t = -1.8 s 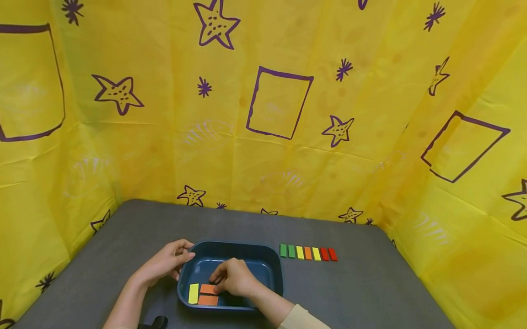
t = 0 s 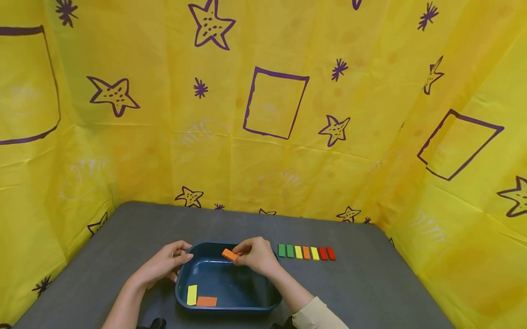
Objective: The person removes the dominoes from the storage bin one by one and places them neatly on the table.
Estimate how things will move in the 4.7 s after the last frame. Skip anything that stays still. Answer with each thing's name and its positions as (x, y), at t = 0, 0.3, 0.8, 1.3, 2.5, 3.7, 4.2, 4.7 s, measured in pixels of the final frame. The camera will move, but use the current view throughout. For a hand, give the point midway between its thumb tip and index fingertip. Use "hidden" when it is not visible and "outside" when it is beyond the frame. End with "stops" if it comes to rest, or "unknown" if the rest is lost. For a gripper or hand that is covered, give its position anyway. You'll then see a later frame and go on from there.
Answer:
orange domino: (231, 255) (244, 243) (270, 232) (297, 227) (340, 247) (339, 252) stops
right hand: (229, 261) (243, 249) (269, 237) (296, 232) (341, 252) (340, 258) (340, 256) (323, 243)

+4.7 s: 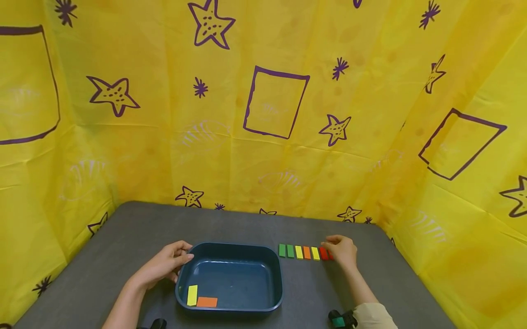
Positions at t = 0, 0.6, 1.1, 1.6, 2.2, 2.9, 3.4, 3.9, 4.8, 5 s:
orange domino: (207, 302) (207, 302) (207, 302) (207, 302) (207, 302) (206, 302) (208, 293) (219, 272) (242, 251) (250, 246)
right hand: (323, 243) (293, 240) (260, 252) (222, 278) (201, 298) (206, 307) (208, 299) (220, 279) (242, 257) (249, 252)

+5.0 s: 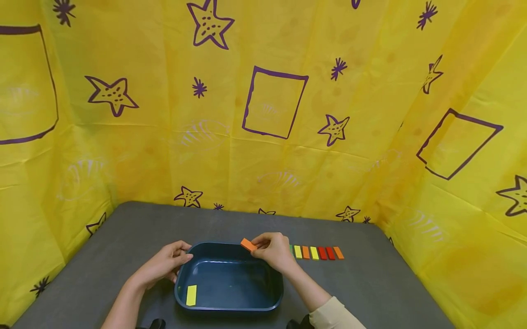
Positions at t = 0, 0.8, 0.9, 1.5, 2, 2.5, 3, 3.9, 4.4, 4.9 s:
orange domino: (249, 246) (280, 239) (285, 239) (320, 236) (341, 242) (347, 249) stops
right hand: (248, 251) (280, 245) (285, 245) (320, 243) (343, 248) (350, 254) (349, 257) (348, 256) (348, 251) (323, 242)

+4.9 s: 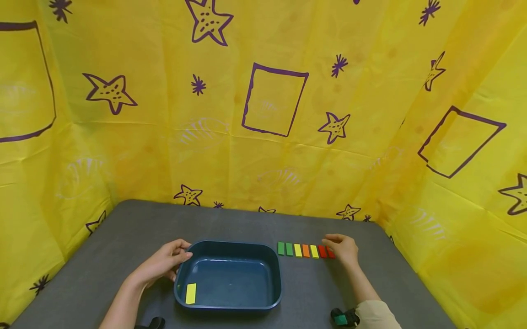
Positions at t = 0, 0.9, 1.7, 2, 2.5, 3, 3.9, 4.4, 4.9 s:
yellow domino: (191, 293) (191, 293) (191, 293) (191, 293) (190, 293) (190, 294) (198, 274) (212, 258) (233, 243)
right hand: (323, 241) (266, 243) (209, 270) (191, 287) (185, 297) (187, 299) (192, 278) (206, 262) (229, 245)

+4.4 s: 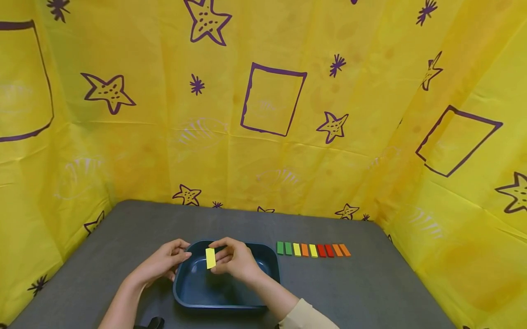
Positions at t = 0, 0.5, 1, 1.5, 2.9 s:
yellow domino: (211, 258) (233, 242) (257, 231) (283, 226) (354, 244)
right hand: (205, 262) (228, 245) (254, 232) (283, 228) (356, 250)

